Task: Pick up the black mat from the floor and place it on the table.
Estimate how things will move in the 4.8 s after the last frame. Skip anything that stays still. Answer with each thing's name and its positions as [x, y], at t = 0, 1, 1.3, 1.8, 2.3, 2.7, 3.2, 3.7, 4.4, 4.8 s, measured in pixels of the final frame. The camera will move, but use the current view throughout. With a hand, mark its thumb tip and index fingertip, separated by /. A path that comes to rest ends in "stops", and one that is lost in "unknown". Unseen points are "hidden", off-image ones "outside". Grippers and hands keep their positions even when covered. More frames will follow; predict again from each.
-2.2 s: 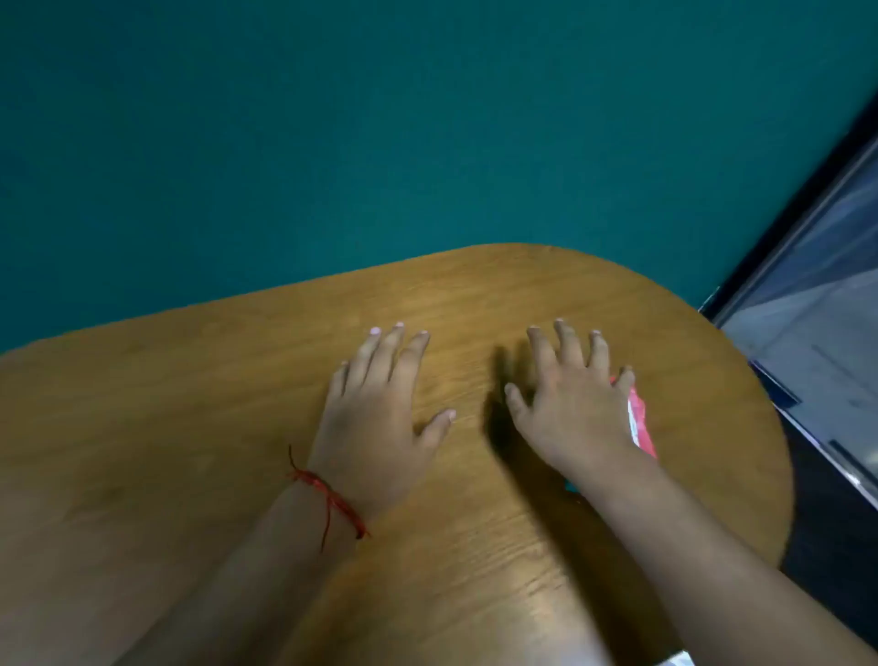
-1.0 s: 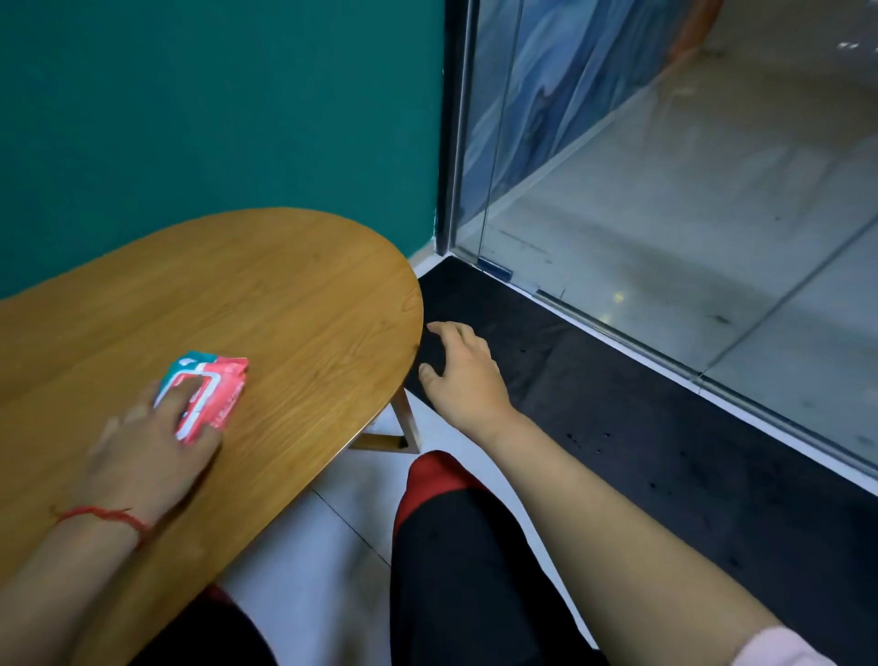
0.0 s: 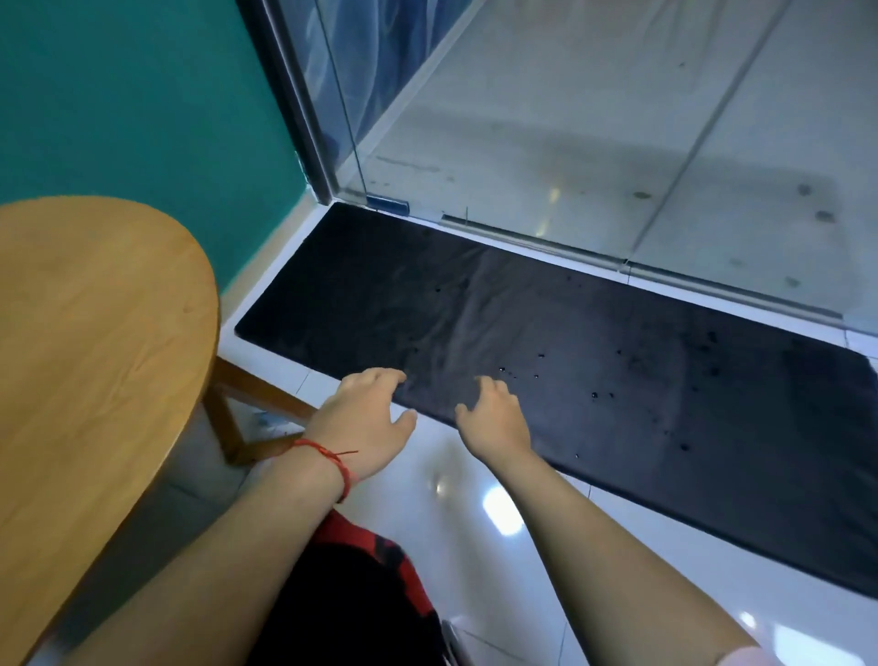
black padded mat: [562, 364] [536, 354] [536, 350] [546, 313] [583, 257] [666, 223] [670, 285] [695, 197] [640, 173] [153, 270]
left hand: [413, 402]/[405, 367] [444, 438]/[441, 410] [443, 431]/[440, 400] [435, 396]/[422, 380] [414, 267]/[400, 298] [461, 237]/[468, 240] [527, 262]/[512, 258] [399, 159]/[421, 193] outside/[307, 23] outside
right hand: [466, 404]/[478, 382] [505, 437]/[506, 436] [516, 417]/[513, 423] [530, 346]/[533, 354] [603, 288]/[608, 288] [729, 253]/[723, 255] [524, 239]/[510, 253] [562, 193]/[573, 185] [377, 21]/[367, 42] outside

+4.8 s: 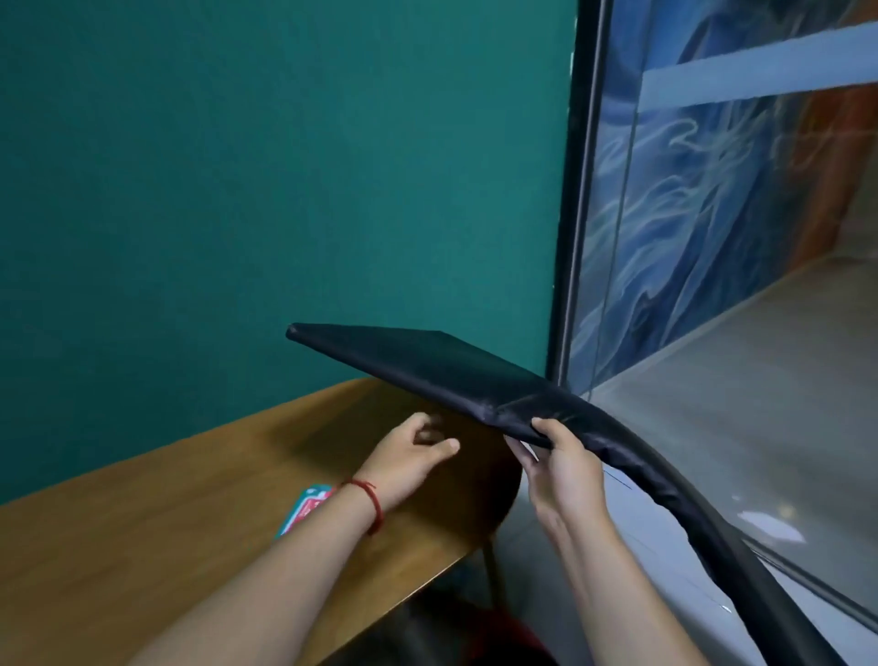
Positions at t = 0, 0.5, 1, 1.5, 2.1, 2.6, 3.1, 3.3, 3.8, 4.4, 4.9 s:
black padded mat: [638, 460] [564, 450] [552, 454] [490, 449] [436, 451] [485, 485] [394, 414] [430, 397] [454, 436] [446, 458] [418, 468]
pink and teal wet wipe package: [307, 509] [326, 517] [221, 570] outside outside outside outside outside outside outside outside
left hand: [460, 441]/[449, 428] [332, 543]/[309, 505] [210, 606]/[199, 563] outside outside outside outside outside outside outside outside
right hand: [529, 428]/[531, 416] [467, 489]/[471, 469] [419, 520]/[420, 503] [333, 558]/[326, 543] [207, 615]/[215, 593] [401, 649]/[385, 647] [303, 547]/[339, 509] [396, 460]/[396, 456] [472, 482]/[494, 490] [468, 531]/[550, 503] [237, 617]/[234, 577]

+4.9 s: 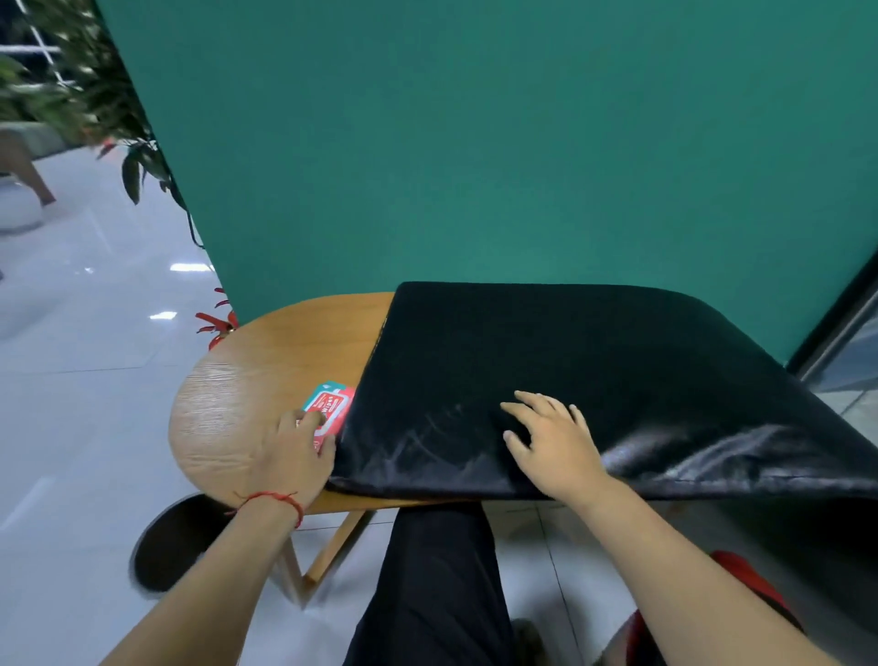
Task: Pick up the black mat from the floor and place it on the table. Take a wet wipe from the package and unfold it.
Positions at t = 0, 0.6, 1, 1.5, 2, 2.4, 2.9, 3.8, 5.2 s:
black padded mat: [658, 378] [658, 378] [658, 378] [622, 394] [651, 393] [662, 400] [609, 365] [346, 318] [346, 318]
pink and teal wet wipe package: [324, 415] [302, 394] [255, 391] [247, 402] stops
left hand: [332, 436]/[317, 415] [305, 419]/[290, 388] [271, 415]/[254, 400] [355, 396]/[353, 417] [361, 364]/[348, 385] [342, 354]/[334, 375] [301, 406]/[279, 416] [306, 417]/[302, 404] [250, 393]/[212, 390]
right hand: [507, 430]/[504, 402] [411, 375]/[423, 361] [415, 383]/[420, 374] [507, 449]/[491, 447] [525, 458]/[508, 496] [769, 518]/[741, 513] [661, 398]/[662, 416] [490, 438]/[497, 427] [248, 395]/[240, 385]

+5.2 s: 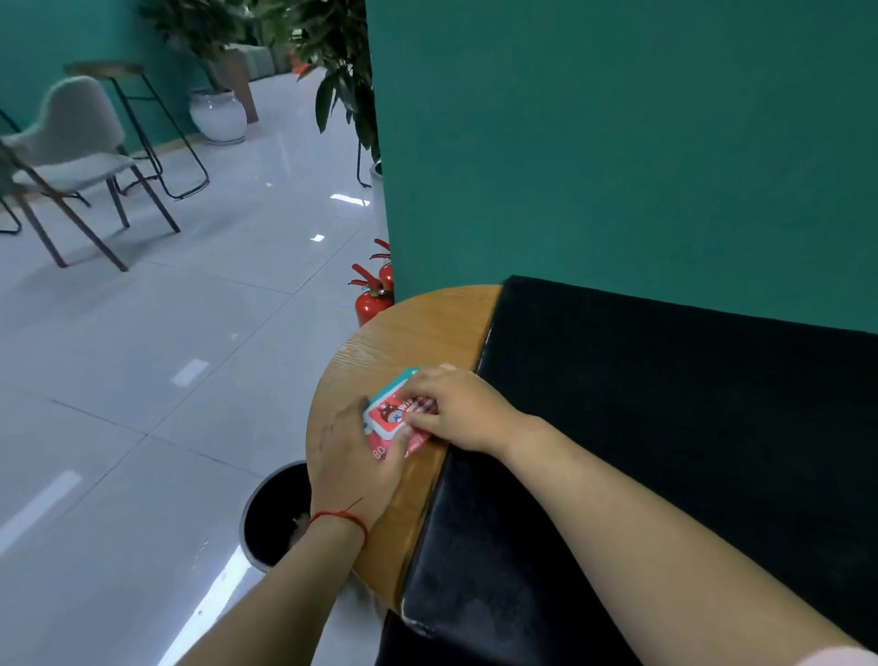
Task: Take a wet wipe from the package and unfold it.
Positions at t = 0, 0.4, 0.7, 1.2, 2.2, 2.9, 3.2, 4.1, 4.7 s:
pink and teal wet wipe package: [397, 416] [398, 415] [399, 417] [396, 415] [391, 415] [400, 419] [397, 419] [411, 410] [415, 410]
white wet wipe: hidden hidden hidden hidden hidden hidden hidden [419, 320] [499, 437]
left hand: [414, 424]/[366, 393] [413, 427]/[363, 396] [411, 428]/[360, 391] [413, 422]/[353, 376] [411, 425]/[354, 383] [377, 411]/[370, 384] [373, 411]/[368, 384] [394, 415]/[368, 390] [404, 428]/[391, 409]
right hand: [406, 414]/[398, 393] [412, 414]/[400, 397] [384, 358]/[391, 346] [413, 393]/[407, 390] [414, 393]/[413, 396] [416, 397]/[406, 397] [401, 395]/[405, 409] [449, 285]/[442, 300] [539, 409]/[520, 407]

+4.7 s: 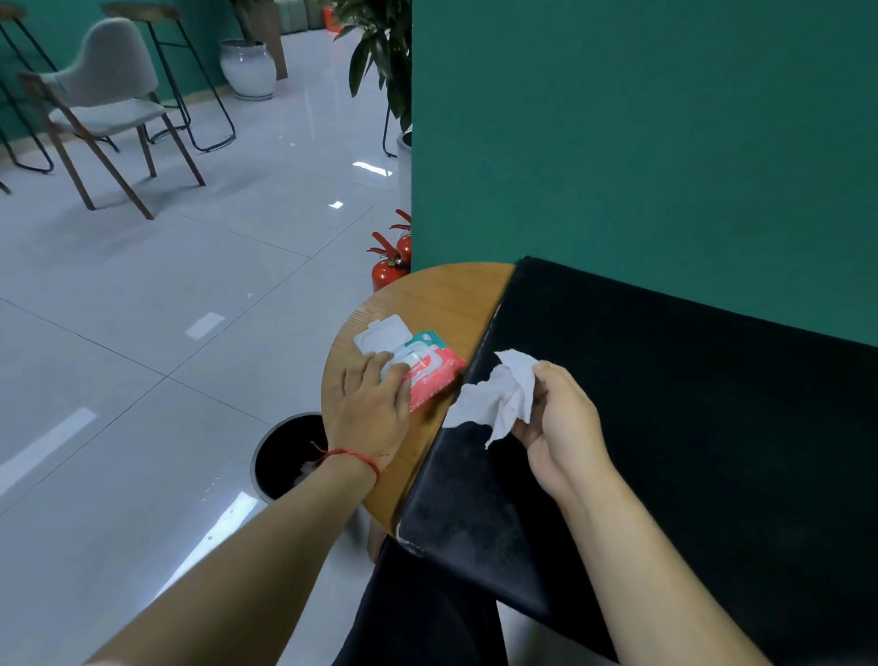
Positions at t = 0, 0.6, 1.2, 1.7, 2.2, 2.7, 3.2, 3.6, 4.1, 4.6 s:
pink and teal wet wipe package: [423, 369] [408, 376] [424, 365] [541, 342] [758, 417] stops
white wet wipe: [497, 397] [538, 468] [549, 486] [610, 482] [663, 492] [635, 498] [602, 510] [576, 492] [567, 504] [576, 494]
left hand: [411, 385]/[400, 367] [346, 319]/[338, 325] [435, 389]/[414, 349] [571, 356]/[539, 328] [547, 389]/[539, 382] [657, 490]/[615, 481] [596, 503]/[594, 478] [552, 478]/[537, 499] [542, 530]/[520, 549] [575, 439]/[575, 428]
right hand: [535, 375]/[518, 372] [586, 447]/[556, 435] [596, 467]/[566, 453] [666, 466]/[629, 451] [718, 481]/[685, 457] [673, 457]/[645, 439] [665, 475]/[640, 471] [604, 439]/[601, 437] [597, 436]/[599, 413] [589, 442]/[587, 407]

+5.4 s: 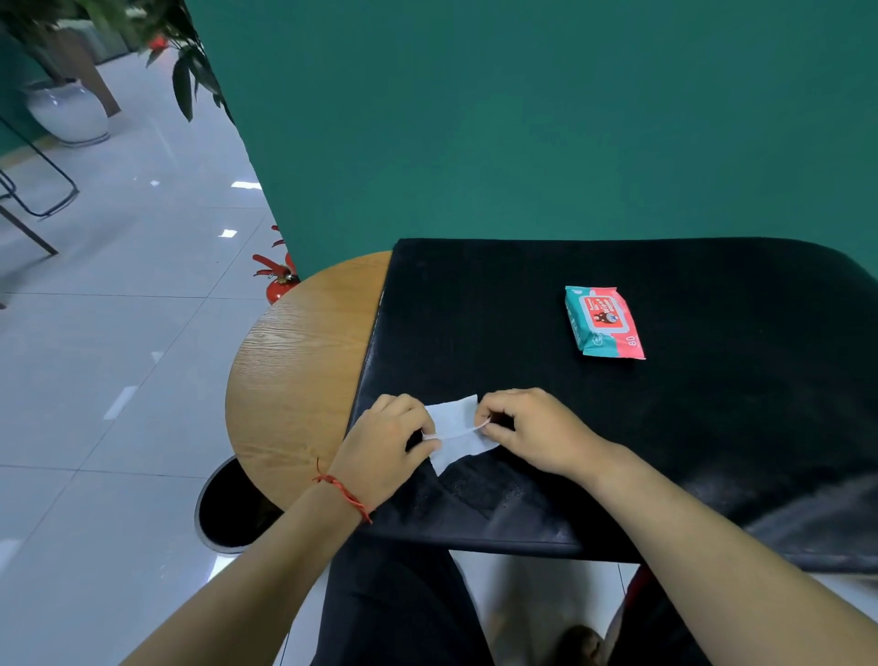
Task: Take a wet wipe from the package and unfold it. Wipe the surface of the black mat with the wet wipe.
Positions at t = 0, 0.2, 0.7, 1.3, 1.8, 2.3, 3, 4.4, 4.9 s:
white wet wipe: [457, 433] [457, 434] [460, 428] [454, 433] [449, 432] [453, 429] [440, 413] [407, 248] [409, 247]
left hand: [436, 441]/[429, 436] [438, 449]/[429, 443] [446, 460]/[434, 463] [441, 457]/[450, 443] [438, 461]/[432, 414] [341, 406]/[352, 378] [338, 394]/[335, 375] [350, 355]/[346, 346] [351, 354]/[347, 344]
right hand: [485, 429]/[483, 429] [488, 437]/[484, 434] [511, 441]/[500, 442] [491, 430]/[473, 422] [455, 461]/[460, 414] [407, 473]/[421, 418] [397, 455]/[424, 396] [376, 259]/[396, 240] [381, 260]/[395, 243]

